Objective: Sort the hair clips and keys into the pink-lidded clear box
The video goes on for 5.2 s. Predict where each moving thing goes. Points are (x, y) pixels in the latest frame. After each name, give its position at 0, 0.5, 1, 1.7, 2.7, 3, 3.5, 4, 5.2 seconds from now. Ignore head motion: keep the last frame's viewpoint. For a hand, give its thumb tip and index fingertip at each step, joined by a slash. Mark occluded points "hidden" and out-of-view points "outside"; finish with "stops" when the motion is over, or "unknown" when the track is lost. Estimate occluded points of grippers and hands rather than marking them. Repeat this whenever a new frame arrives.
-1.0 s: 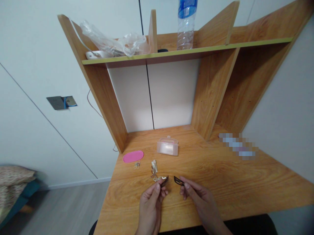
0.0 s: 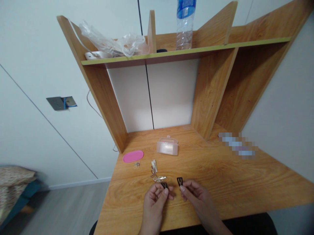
left hand: (168, 188)/(166, 192) (168, 190)/(166, 191) (168, 190)/(166, 190) (164, 189)/(164, 191) (171, 197)/(163, 176) (171, 195)/(167, 182) (167, 194)/(166, 183) (167, 188)/(164, 184) (170, 191)/(167, 188)
right hand: (181, 187)/(182, 193) (179, 189)/(180, 188) (180, 189)/(179, 186) (181, 188)/(180, 191) (178, 196)/(181, 178) (179, 193)/(178, 179) (181, 189)/(180, 190) stops

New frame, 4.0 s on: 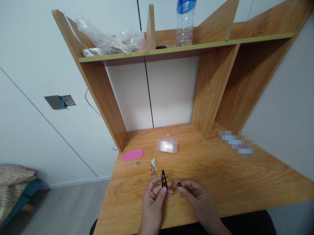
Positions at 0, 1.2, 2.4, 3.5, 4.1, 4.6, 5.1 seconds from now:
black snap hair clip: (164, 180) (166, 181) (171, 183) (176, 188) (178, 194) (170, 189) (168, 186)
black snap hair clip: (180, 185) (177, 181) (175, 183) (177, 187) (179, 193) (170, 189) (168, 186)
left hand: (166, 187)/(164, 182) (169, 189)/(167, 186) (174, 193)/(175, 188) (177, 196)/(179, 192) (174, 195)/(172, 190) (164, 187)/(162, 179) (173, 193)/(173, 185)
right hand: (179, 187)/(179, 189) (179, 189)/(179, 190) (178, 192)/(174, 192) (179, 194)/(177, 194) (185, 188)/(185, 195) (176, 196)/(178, 204) (177, 197)/(170, 193)

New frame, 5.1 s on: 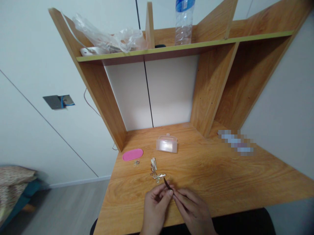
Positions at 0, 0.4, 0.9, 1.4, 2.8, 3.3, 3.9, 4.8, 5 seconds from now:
black snap hair clip: (168, 185) (166, 184) (177, 192) (178, 185) (170, 181) (170, 180) (171, 178) (184, 168) (184, 167)
black snap hair clip: (168, 185) (166, 184) (177, 192) (178, 185) (170, 181) (170, 180) (171, 178) (184, 168) (184, 167)
clear box with pink handle: (167, 144) (167, 144) (167, 144) (167, 144) (179, 165) (176, 169) (176, 168) (179, 163) (179, 162)
left hand: (173, 192)/(172, 184) (170, 190)/(171, 184) (179, 199)/(181, 191) (182, 199)/(182, 194) (169, 189)/(166, 183) (166, 185)/(161, 178) (161, 184)/(158, 174) (160, 185)/(159, 177) (161, 185)/(160, 179)
right hand: (177, 196)/(170, 193) (176, 198)/(169, 187) (177, 195)/(174, 189) (176, 190)/(175, 190) (190, 178)/(191, 164) (188, 183)/(186, 168) (188, 181)/(186, 166) (192, 174)/(190, 163) (193, 174)/(189, 164)

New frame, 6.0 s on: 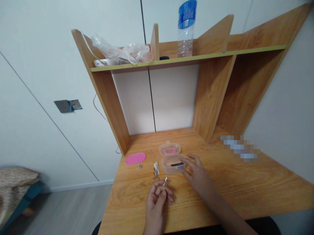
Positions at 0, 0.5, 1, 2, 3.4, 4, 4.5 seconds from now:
gold metal hair clip: (165, 182) (165, 182) (169, 187) (174, 197) (174, 199) (147, 183) hidden
gold metal hair clip: (156, 177) (156, 177) (156, 177) (156, 177) (156, 177) (156, 177) (167, 190)
left hand: (165, 189)/(165, 184) (170, 192)/(168, 188) (166, 193)/(169, 192) (171, 198)/(172, 195) (177, 203)/(179, 206) (151, 184)/(155, 192) unknown
right hand: (185, 169)/(181, 160) (189, 188)/(190, 167) (184, 194)/(182, 178) (182, 198)/(176, 196) (177, 204)/(176, 208) (169, 202)/(160, 190) (175, 203)/(167, 196)

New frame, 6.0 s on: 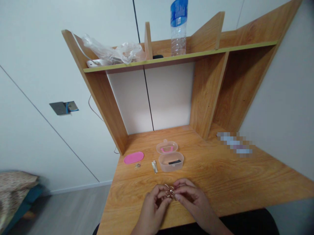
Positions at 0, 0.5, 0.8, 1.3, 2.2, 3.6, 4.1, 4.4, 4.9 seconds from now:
gold metal hair clip: (168, 193) (167, 190) (166, 191) (163, 186) (161, 182) (160, 179) (160, 179) (164, 183) (171, 188)
gold metal hair clip: (171, 189) (172, 190) (173, 189) (182, 182) (179, 181) (177, 182) (178, 182) (178, 182) (176, 185)
left hand: (171, 198)/(172, 194) (171, 196)/(173, 193) (170, 195)/(171, 196) (165, 189)/(167, 190) (163, 186)/(166, 194) (161, 184)/(164, 188) (161, 184)/(164, 191) (164, 189)/(168, 197) (169, 195)/(174, 205)
right hand: (175, 195)/(172, 198) (174, 196)/(170, 194) (175, 193)/(170, 193) (180, 186)/(177, 185) (179, 187)/(176, 195) (178, 188)/(176, 197) (179, 188)/(176, 196) (179, 188)/(176, 196) (179, 190)/(176, 200)

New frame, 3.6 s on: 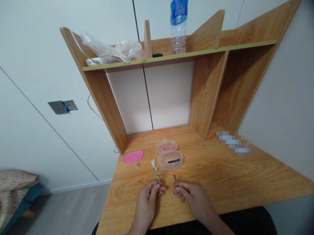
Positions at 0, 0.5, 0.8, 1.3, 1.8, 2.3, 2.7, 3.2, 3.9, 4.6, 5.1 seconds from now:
gold metal hair clip: (159, 178) (159, 178) (163, 182) (170, 187) (158, 179) (162, 185) (158, 184) (160, 185) (169, 187) (170, 194) (172, 190)
gold metal hair clip: (176, 181) (177, 180) (177, 181) (175, 184) (176, 181) (177, 184) (178, 183) (177, 183) (173, 186) (172, 193) (174, 187)
left hand: (160, 183)/(164, 187) (160, 183)/(163, 189) (163, 188)/(167, 196) (168, 193)/(173, 203) (162, 185)/(164, 185) (165, 190)/(164, 194) (166, 193)/(159, 196) (166, 191)/(161, 195) (170, 194)/(174, 193) (172, 202)/(171, 213) (173, 203)/(172, 209)
right hand: (177, 187)/(175, 196) (178, 186)/(175, 195) (178, 187)/(175, 195) (177, 189)/(175, 198) (175, 189)/(175, 195) (174, 191)/(179, 195) (173, 193)/(181, 196) (173, 191)/(180, 195) (173, 191)/(167, 195) (170, 199)/(170, 205) (172, 194)/(173, 204)

